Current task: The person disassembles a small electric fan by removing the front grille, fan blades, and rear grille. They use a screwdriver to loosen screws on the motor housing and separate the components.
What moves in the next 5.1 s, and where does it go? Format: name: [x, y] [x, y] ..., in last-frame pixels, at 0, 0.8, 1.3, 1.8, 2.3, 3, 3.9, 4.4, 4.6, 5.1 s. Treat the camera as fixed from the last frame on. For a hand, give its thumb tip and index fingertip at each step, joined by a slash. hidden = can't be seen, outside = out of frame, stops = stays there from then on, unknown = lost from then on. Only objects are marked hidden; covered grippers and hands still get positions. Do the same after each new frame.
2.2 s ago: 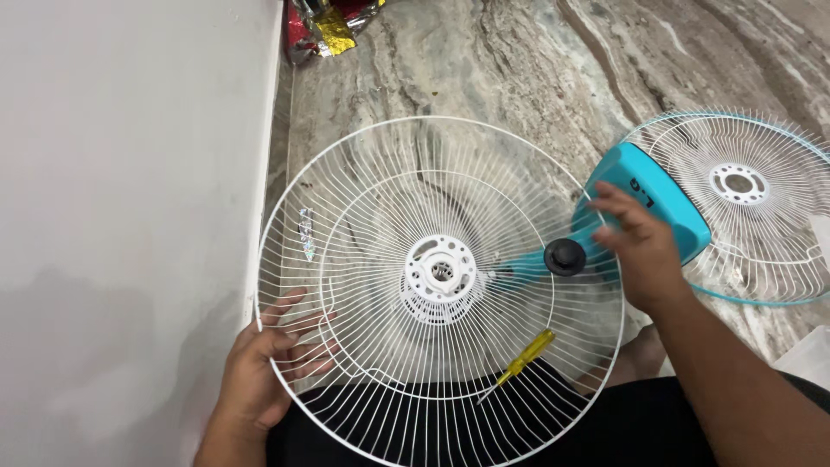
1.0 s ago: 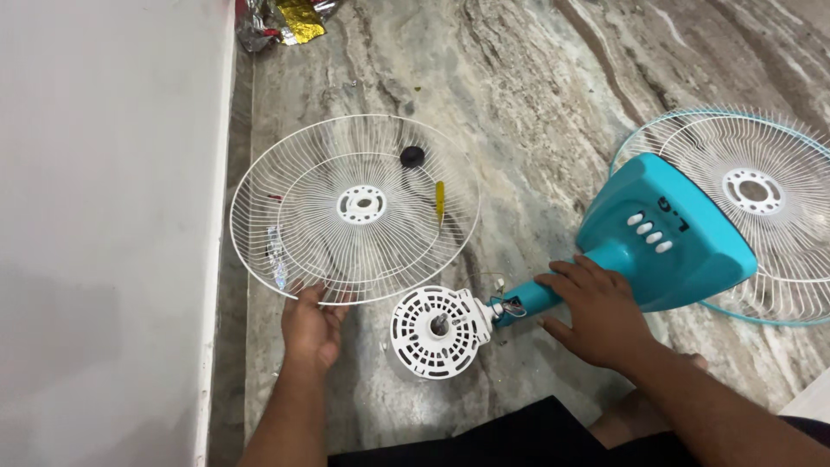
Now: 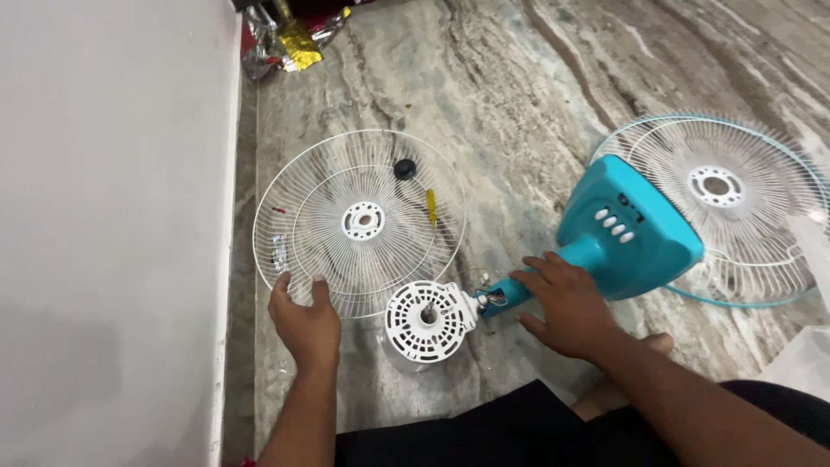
yellow screwdriver: [432, 213] [432, 213] [432, 213] [432, 213] [432, 213] [420, 202] [415, 209] [472, 231] [512, 275] [593, 303]
left hand: [319, 279]/[284, 276] [354, 290]/[358, 291] [373, 289]/[374, 294] [355, 276]/[364, 280] [360, 268]/[369, 270] [362, 271]/[367, 274] [360, 273]/[366, 276] [357, 280]/[360, 281] [363, 286]/[363, 279] [439, 365]/[381, 301]
right hand: [524, 320]/[513, 272] [520, 319]/[511, 275] [523, 312]/[510, 277] [471, 255]/[462, 237] [453, 237]/[443, 238] [455, 231]/[452, 227] [441, 239]/[446, 217] [498, 253]/[496, 259] [531, 295]/[524, 298] [543, 308]/[544, 309]

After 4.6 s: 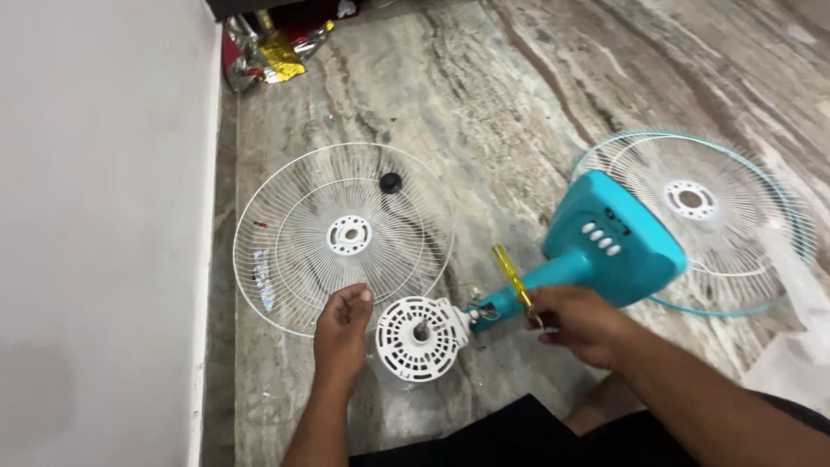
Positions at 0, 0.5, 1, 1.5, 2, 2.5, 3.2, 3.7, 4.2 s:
yellow screwdriver: [515, 282] [582, 301] [561, 307] [503, 316] [479, 304] [473, 302] [457, 303] [467, 312] [462, 316]
left hand: [367, 294]/[367, 288] [444, 371]/[386, 309] [451, 379]/[394, 304] [400, 303]/[382, 290] [413, 302]/[407, 298] stops
right hand: [530, 301]/[523, 305] [542, 315]/[543, 315] [536, 305]/[524, 312] [488, 319]/[497, 296] [462, 304]/[485, 275] [457, 304]/[481, 278] [434, 310]/[441, 293] [460, 304]/[467, 268] [455, 302]/[452, 279]

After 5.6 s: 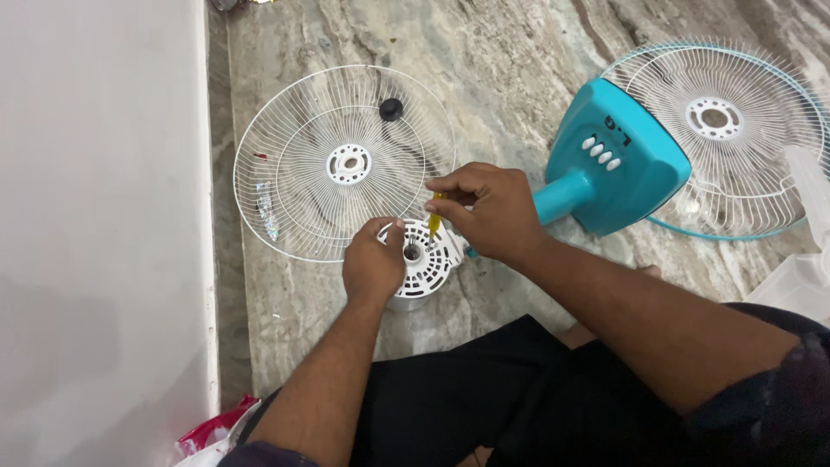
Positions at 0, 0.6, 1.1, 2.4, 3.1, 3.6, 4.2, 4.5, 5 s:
right hand: [434, 211]/[432, 187] [439, 207]/[428, 181] [420, 226]/[425, 197] [436, 201]/[445, 186] [428, 215]/[438, 189] [428, 212]/[432, 183] [430, 206]/[434, 188] [438, 209]/[427, 183] [435, 211]/[429, 186]

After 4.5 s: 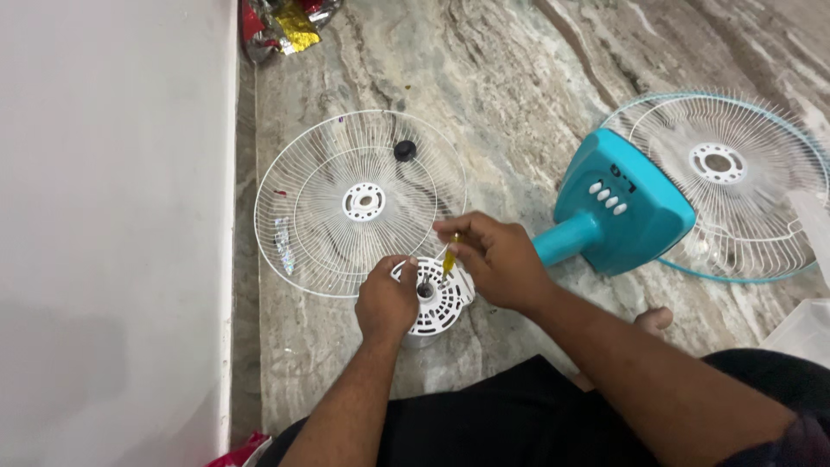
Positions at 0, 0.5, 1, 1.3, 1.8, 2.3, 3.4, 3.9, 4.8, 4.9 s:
yellow screwdriver: [450, 258] [448, 261] [445, 259] [439, 260] [449, 260] [552, 259] [542, 272] [538, 271] [513, 317] [512, 315]
left hand: [413, 261]/[407, 264] [412, 259]/[407, 262] [409, 259]/[403, 262] [403, 261]/[397, 265] [395, 263]/[392, 263] [433, 306]/[425, 285] [429, 308]/[427, 297] [426, 295]/[422, 292] [503, 322]/[496, 309] [491, 320]/[485, 307]
right hand: [452, 250]/[441, 225] [449, 252]/[443, 229] [452, 251]/[442, 229] [442, 263]/[438, 240] [460, 254]/[447, 235] [569, 236]/[569, 230] [552, 250]/[555, 243] [551, 248]/[554, 242] [500, 323]/[499, 337] [503, 325]/[504, 333]

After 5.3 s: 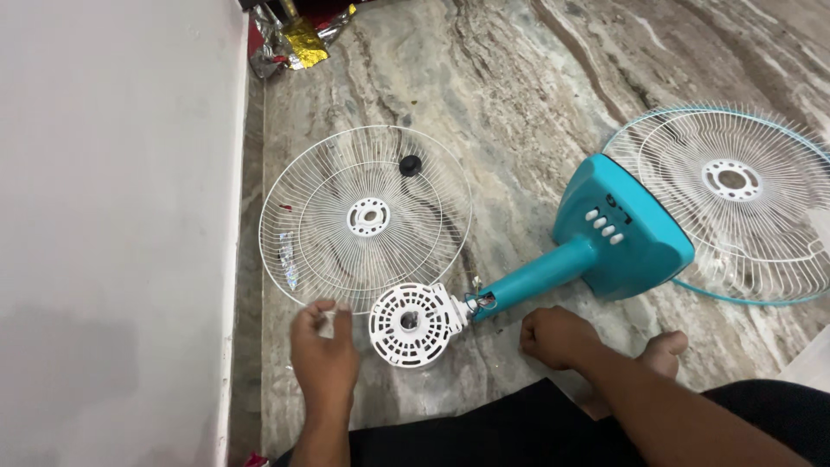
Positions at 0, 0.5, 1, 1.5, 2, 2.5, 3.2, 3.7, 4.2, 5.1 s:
yellow screwdriver: [553, 345] [610, 354] [585, 334] [579, 328] [582, 332] [521, 321] [480, 320] [449, 320] [446, 321] [453, 316]
left hand: [345, 302]/[338, 301] [355, 295]/[372, 313] [355, 286]/[371, 299] [422, 339]/[416, 309] [420, 327]/[415, 320] [424, 322]/[418, 316] [423, 316]/[416, 309] stops
right hand: [526, 348]/[529, 347] [521, 347]/[525, 344] [506, 346]/[500, 331] [512, 345]/[513, 343] [512, 344]/[510, 339] [497, 328]/[497, 322] [435, 321]/[430, 315] [432, 323]/[432, 311] [430, 326]/[438, 301] [433, 320]/[445, 293]

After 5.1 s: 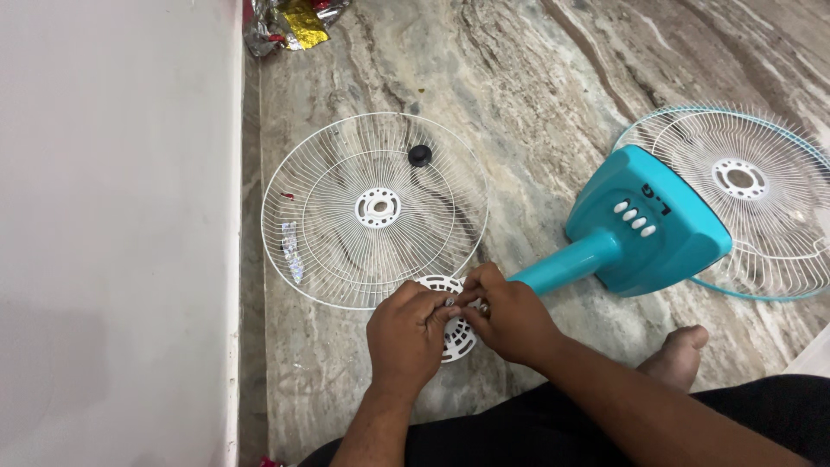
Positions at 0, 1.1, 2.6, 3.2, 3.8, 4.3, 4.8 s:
yellow screwdriver: [481, 307] [492, 302] [498, 301] [487, 313] [484, 316] [486, 316] [498, 317]
right hand: [460, 312]/[473, 284] [468, 297]/[479, 270] [469, 301]/[480, 272] [464, 309]/[479, 280] [467, 311]/[478, 285] [467, 313]/[479, 286] [473, 314]/[484, 282]

